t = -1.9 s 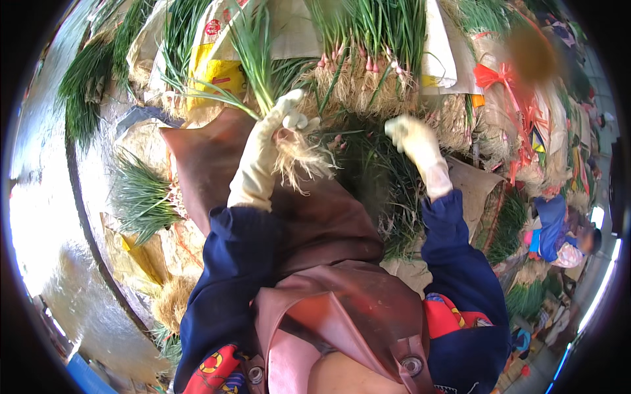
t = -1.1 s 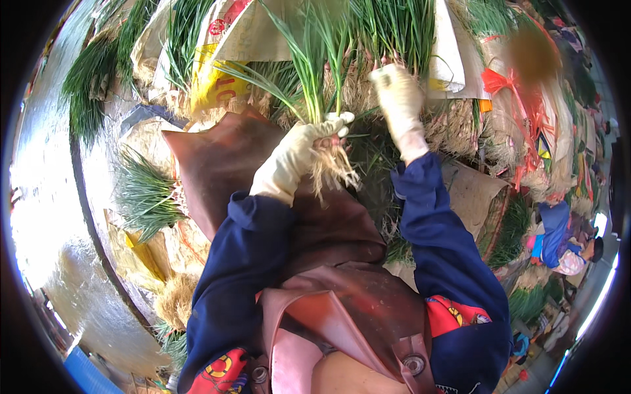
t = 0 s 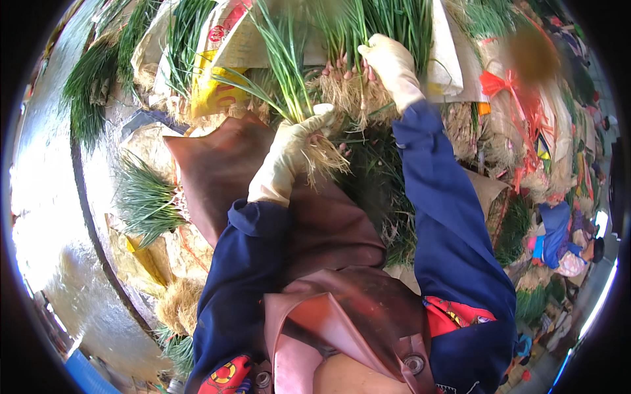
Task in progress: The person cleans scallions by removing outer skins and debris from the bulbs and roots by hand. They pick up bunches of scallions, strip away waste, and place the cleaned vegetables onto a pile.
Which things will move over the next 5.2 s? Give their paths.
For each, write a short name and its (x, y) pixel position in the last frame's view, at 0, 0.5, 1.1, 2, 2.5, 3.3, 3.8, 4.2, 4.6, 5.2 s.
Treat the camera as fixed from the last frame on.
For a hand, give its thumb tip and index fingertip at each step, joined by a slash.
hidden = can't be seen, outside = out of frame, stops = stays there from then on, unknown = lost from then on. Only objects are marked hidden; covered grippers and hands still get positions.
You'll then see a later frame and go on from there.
bunch of green scallions with roots: (299, 103) (311, 111) (290, 117) (305, 145) (296, 99) (317, 103) (310, 110) (309, 105) (312, 109) (298, 105)
left hand: (326, 114)/(327, 106) (334, 119)/(340, 123) (319, 127)/(321, 119) (323, 168)/(332, 164) (324, 109)/(327, 103) (339, 111)/(340, 110) (321, 112)/(339, 115) (328, 120)/(335, 117) (332, 118)/(335, 111) (318, 110)/(323, 105)
right hand: (355, 52)/(366, 57) (332, 89)/(323, 96) (358, 117)/(370, 117) (353, 132)/(361, 131) (370, 53)/(373, 55) (329, 77)/(329, 78) (360, 132)/(366, 136) (351, 111)/(354, 117) (357, 102)/(364, 114) (374, 80)/(383, 85)

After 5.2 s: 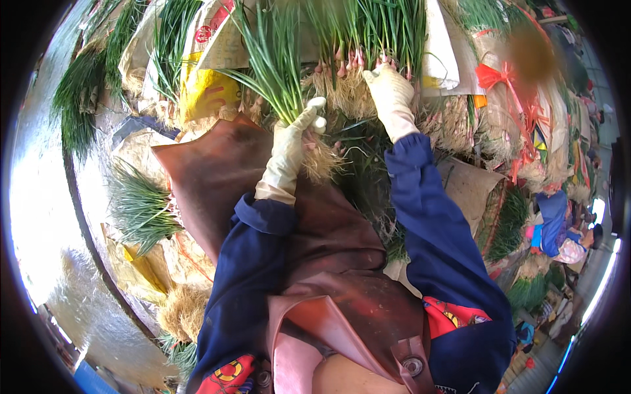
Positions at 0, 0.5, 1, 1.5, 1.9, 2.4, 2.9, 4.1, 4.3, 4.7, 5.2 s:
bunch of green scallions with roots: (291, 104) (287, 104) (297, 104) (285, 108) (278, 100) (291, 105) (294, 113) (268, 111) (269, 104) (271, 104) (286, 108)
left hand: (313, 109)/(318, 104) (310, 109)/(316, 102) (318, 117)/(321, 112) (301, 117)/(310, 112) (301, 111)/(310, 107) (311, 111)/(315, 112) (319, 128)/(318, 120) (281, 128)/(295, 108) (287, 114)/(302, 104) (294, 105)/(303, 103) (310, 114)/(318, 117)
right hand: (369, 75)/(379, 80) (370, 89)/(379, 96) (326, 112)/(335, 115) (357, 119)/(361, 121) (338, 75)/(354, 80) (351, 95)/(357, 103) (327, 117)/(332, 120) (371, 145)/(376, 141) (355, 90)/(360, 97) (336, 72)/(349, 79) (301, 85)/(317, 78)

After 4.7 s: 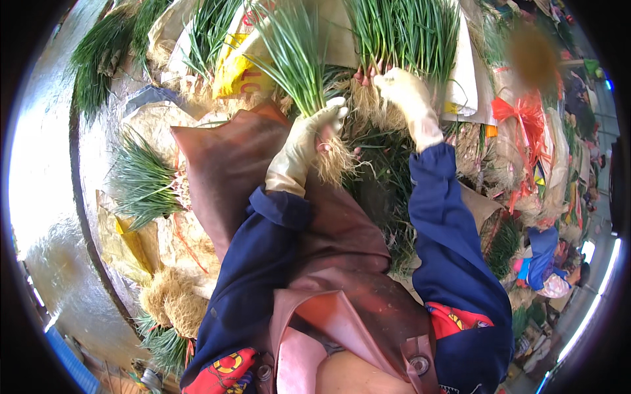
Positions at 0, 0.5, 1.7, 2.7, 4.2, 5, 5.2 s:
bunch of green scallions with roots: (311, 98) (324, 105) (328, 103) (321, 102) (315, 99) (323, 102) (323, 102)
left hand: (334, 103)/(340, 104) (347, 115)/(352, 120) (348, 116)/(353, 112) (328, 116)/(343, 106) (337, 112)/(342, 111) stops
right hand: (374, 83)/(383, 91) (342, 88)/(354, 84) (375, 93)/(362, 104) (358, 123)/(356, 118) (349, 121)/(359, 120) (352, 118)/(353, 107) (345, 120)/(342, 109)

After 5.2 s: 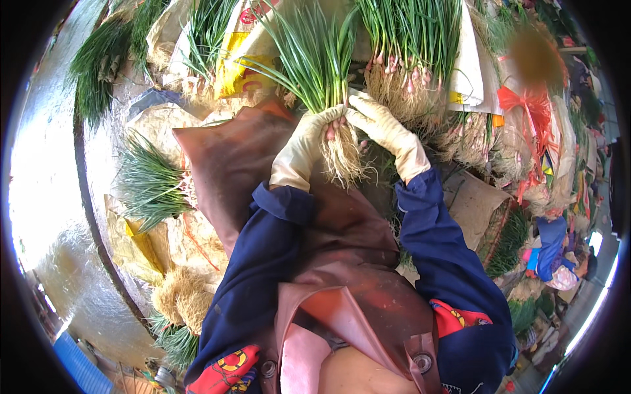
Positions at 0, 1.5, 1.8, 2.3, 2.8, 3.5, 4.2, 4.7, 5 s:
bunch of green scallions with roots: (325, 97) (315, 72) (324, 81) (320, 78) (323, 83) (317, 81) (307, 80) (316, 83) (331, 86)
left hand: (340, 108)/(345, 110) (334, 83)/(338, 85) (343, 92)/(348, 92) (336, 84)/(341, 84) (335, 95)/(351, 91) (325, 88)/(335, 97) (313, 91)/(327, 80) (327, 91)/(339, 86) (337, 96)/(347, 106)
right hand: (349, 114)/(346, 102) (371, 52)/(384, 64) (356, 76)/(358, 79) (366, 64)/(364, 67) (371, 85)/(371, 84) (368, 53)/(367, 57) (399, 100)/(400, 103) (374, 80)/(383, 79) (366, 99)/(360, 88)

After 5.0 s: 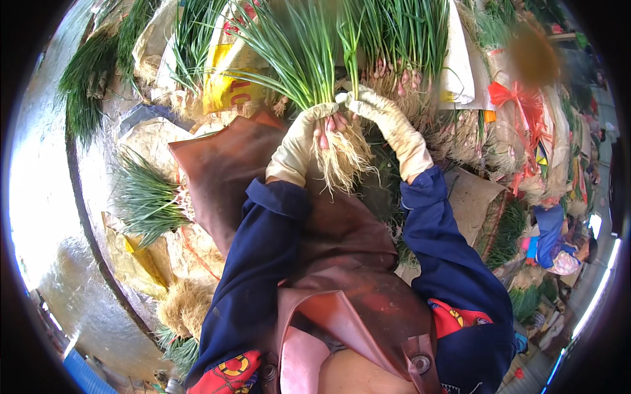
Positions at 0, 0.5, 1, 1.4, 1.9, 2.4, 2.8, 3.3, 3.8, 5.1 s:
bunch of green scallions with roots: (318, 95) (318, 98) (307, 96) (303, 95) (314, 98) (304, 97) (310, 97) (315, 95) (320, 96) (328, 92)
left hand: (324, 104)/(336, 114) (337, 118)/(343, 121) (314, 107)/(327, 100) (320, 104)/(333, 102) (326, 104)/(339, 100) (312, 107)/(328, 98) (323, 103)/(337, 96) (322, 102)/(339, 100) (330, 103)/(342, 103) (323, 104)/(346, 96)
right hand: (354, 105)/(347, 94) (353, 73)/(361, 76) (413, 124)/(425, 123) (355, 76)/(360, 82) (343, 70)/(336, 76) (382, 109)/(389, 114) (373, 63)/(376, 70) (373, 56)/(382, 64) (345, 82)/(344, 79) (375, 80)/(384, 84)

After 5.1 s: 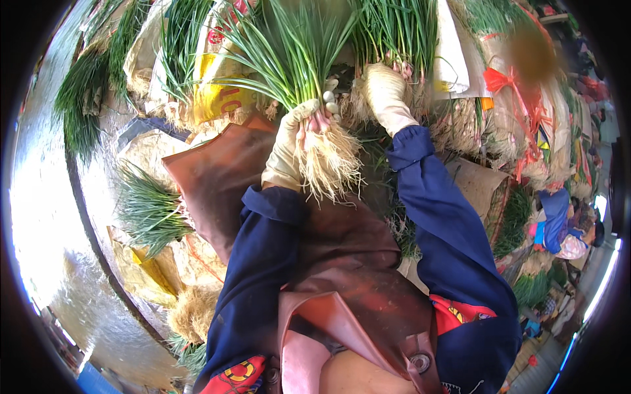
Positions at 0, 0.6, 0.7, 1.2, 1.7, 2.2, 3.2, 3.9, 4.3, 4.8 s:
bunch of green scallions with roots: (308, 95) (304, 99) (302, 101) (291, 97) (294, 98) (294, 98) (293, 100) (292, 99) (294, 98) (285, 98)
left hand: (304, 107)/(327, 96) (314, 109)/(328, 103) (314, 109)/(328, 103) (300, 105)/(316, 89) (292, 108)/(314, 97) (299, 106)/(320, 90) (286, 109)/(313, 104) (281, 108)/(306, 105) (284, 112)/(312, 102) (267, 113)/(302, 97)
right hand: (358, 76)/(368, 78) (331, 90)/(327, 92) (341, 92)/(336, 91) (354, 65)/(358, 68) (360, 127)/(368, 120) (354, 56)/(362, 58) (329, 89)/(317, 84) (330, 73)/(317, 86) (342, 71)/(320, 83) (323, 80)/(312, 81)

